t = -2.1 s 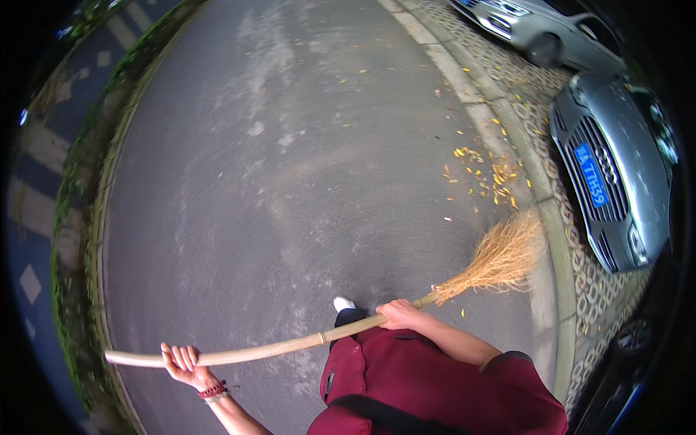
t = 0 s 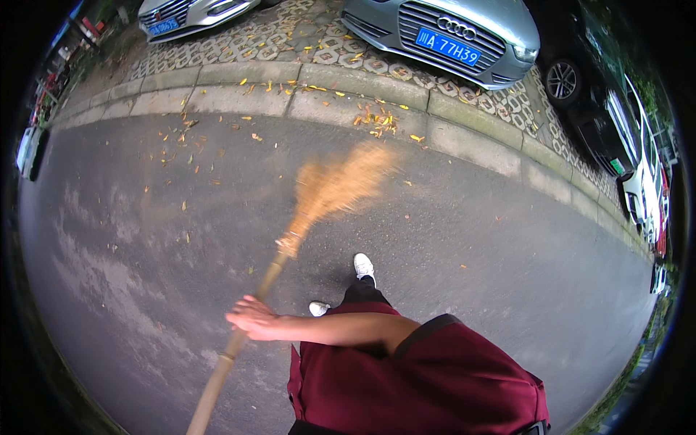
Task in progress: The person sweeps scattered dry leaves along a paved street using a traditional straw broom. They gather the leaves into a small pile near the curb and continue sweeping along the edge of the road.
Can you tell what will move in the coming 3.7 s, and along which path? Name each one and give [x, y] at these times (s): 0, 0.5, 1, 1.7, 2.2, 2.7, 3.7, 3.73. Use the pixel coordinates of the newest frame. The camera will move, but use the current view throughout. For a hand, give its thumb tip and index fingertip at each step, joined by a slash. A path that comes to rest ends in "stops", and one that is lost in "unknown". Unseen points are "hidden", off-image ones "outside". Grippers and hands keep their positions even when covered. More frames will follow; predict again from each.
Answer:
straw broom with bamboo handle: [264, 287] [396, 251] [397, 201] [174, 192] [201, 164] [94, 173] [64, 243] [60, 241]
pile of dry yellow leaves: [375, 120] [375, 120] [375, 120] [115, 128] [82, 131] [80, 131] [72, 173] [69, 173]
right hand: [245, 330]/[239, 326] [387, 257]/[385, 253] [392, 210]/[397, 208] [171, 248]/[166, 245] [257, 165]/[256, 161] [109, 182]/[109, 179] [85, 245]/[85, 243] [78, 244]/[78, 242]

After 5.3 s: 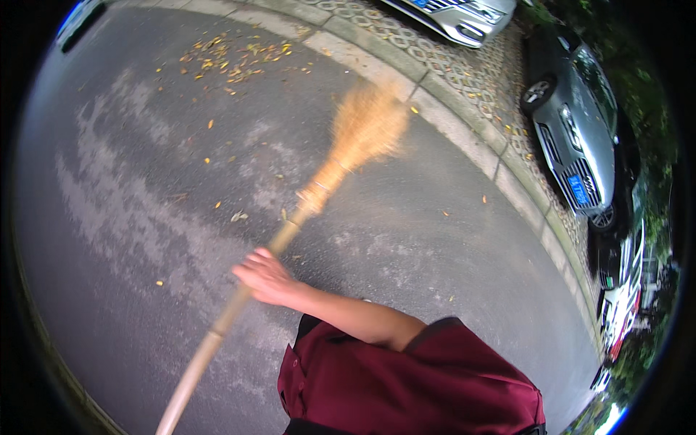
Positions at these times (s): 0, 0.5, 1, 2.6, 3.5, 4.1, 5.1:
straw broom with bamboo handle: [277, 245] [356, 244] [366, 131] [314, 16] [300, 27] [408, 102] [250, 89]
right hand: [249, 280]/[247, 277] [333, 267]/[331, 263] [339, 170]/[336, 161] [315, 51]/[319, 50] [305, 47]/[297, 48] [430, 113]/[431, 116] [294, 111]/[292, 114]

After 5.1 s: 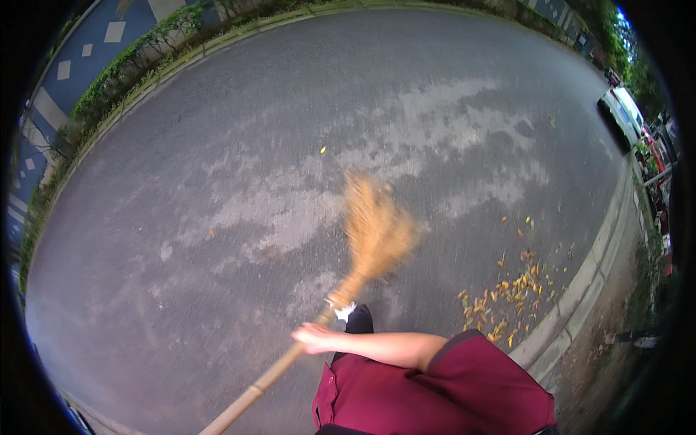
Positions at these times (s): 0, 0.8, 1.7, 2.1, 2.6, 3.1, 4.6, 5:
straw broom with bamboo handle: [322, 321] [310, 181] [466, 109] [502, 125] [520, 164] [565, 140] [595, 161] [588, 190]
pile of dry yellow leaves: [511, 299] [511, 299] [511, 299] [511, 299] [511, 299] [600, 193] [565, 235] [565, 235]
left hand: outside [144, 369]/[161, 366] [351, 27]/[353, 34] [415, 28]/[413, 32] [534, 88]/[529, 87] [535, 41]/[530, 43] [563, 65]/[561, 65] [586, 136]/[586, 137]
right hand: [307, 345]/[305, 342] [287, 233]/[283, 229] [437, 123]/[438, 120] [484, 144]/[486, 147] [490, 201]/[490, 204] [545, 144]/[547, 147] [578, 149]/[580, 148] [569, 217]/[573, 218]

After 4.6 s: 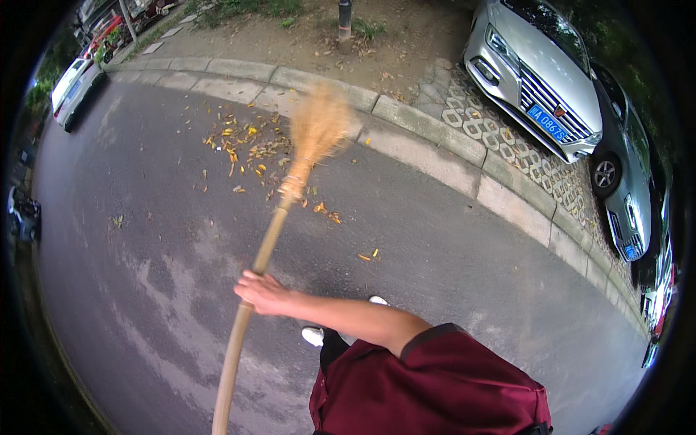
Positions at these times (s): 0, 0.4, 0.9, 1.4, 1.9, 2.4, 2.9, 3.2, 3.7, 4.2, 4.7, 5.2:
straw broom with bamboo handle: [266, 248] [360, 258] [259, 194] [160, 195] [155, 266] [88, 192] [94, 233] [81, 243] [80, 207] [104, 176] [104, 117] [148, 95]
pile of dry yellow leaves: [256, 147] [256, 147] [256, 147] [256, 147] [256, 147] [100, 131] [160, 120] stops
left hand: outside [256, 325]/[257, 321] [147, 257]/[151, 262] [86, 330]/[92, 334] [68, 246]/[69, 249] [29, 265]/[35, 271] [45, 261]/[46, 265] [26, 268]/[28, 273] [34, 271]/[36, 276] [64, 161]/[64, 166] [38, 159]/[40, 162] [113, 92]/[113, 93]
right hand: [258, 297]/[253, 293] [381, 251]/[381, 245] [273, 213]/[276, 210] [156, 235]/[150, 228] [217, 282]/[219, 280] [111, 201]/[109, 199] [103, 242]/[105, 240] [87, 266]/[86, 264] [81, 227]/[78, 224] [131, 197]/[130, 193] [100, 140]/[98, 138] [178, 108]/[179, 104]

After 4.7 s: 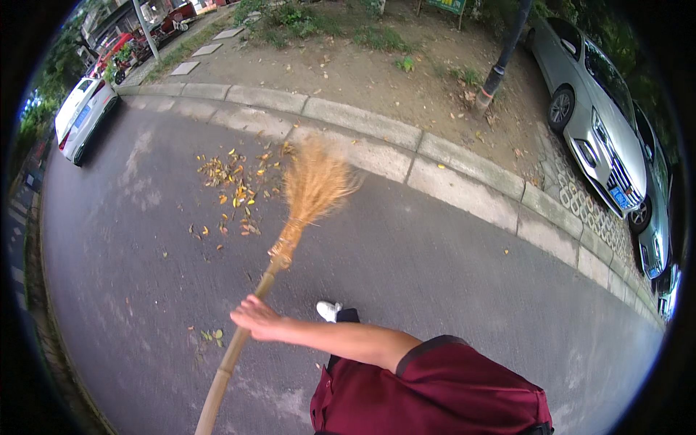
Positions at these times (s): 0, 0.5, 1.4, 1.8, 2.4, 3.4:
straw broom with bamboo handle: [264, 286] [374, 225] [232, 158] [306, 241] [411, 328] [239, 328]
right hand: [252, 323]/[243, 321] [397, 232]/[400, 226] [245, 186]/[247, 181] [310, 237]/[303, 238] [444, 303]/[446, 308] [261, 308]/[259, 311]

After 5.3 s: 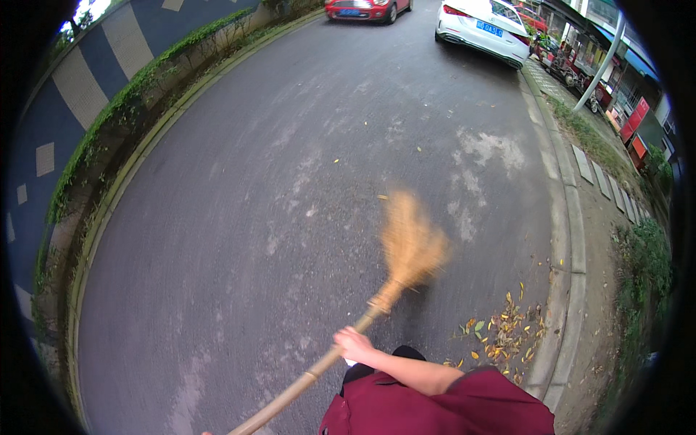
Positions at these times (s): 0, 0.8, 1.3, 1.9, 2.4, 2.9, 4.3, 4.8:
straw broom with bamboo handle: [359, 326] [367, 161] [398, 142] [410, 99] [463, 87] [434, 47] [461, 43] [454, 43]
left hand: [194, 434]/outside [262, 315]/[284, 317] [232, 194]/[241, 196] [303, 58]/[310, 63] [366, 43]/[370, 48] [390, 4]/[392, 9] [428, 11]/[428, 12] [410, 17]/[412, 19]
right hand: [348, 349]/[349, 345] [349, 213]/[345, 208] [377, 178]/[374, 178] [393, 131]/[392, 129] [447, 109]/[446, 111] [417, 70]/[416, 69] [461, 58]/[461, 60] [444, 42]/[444, 41]

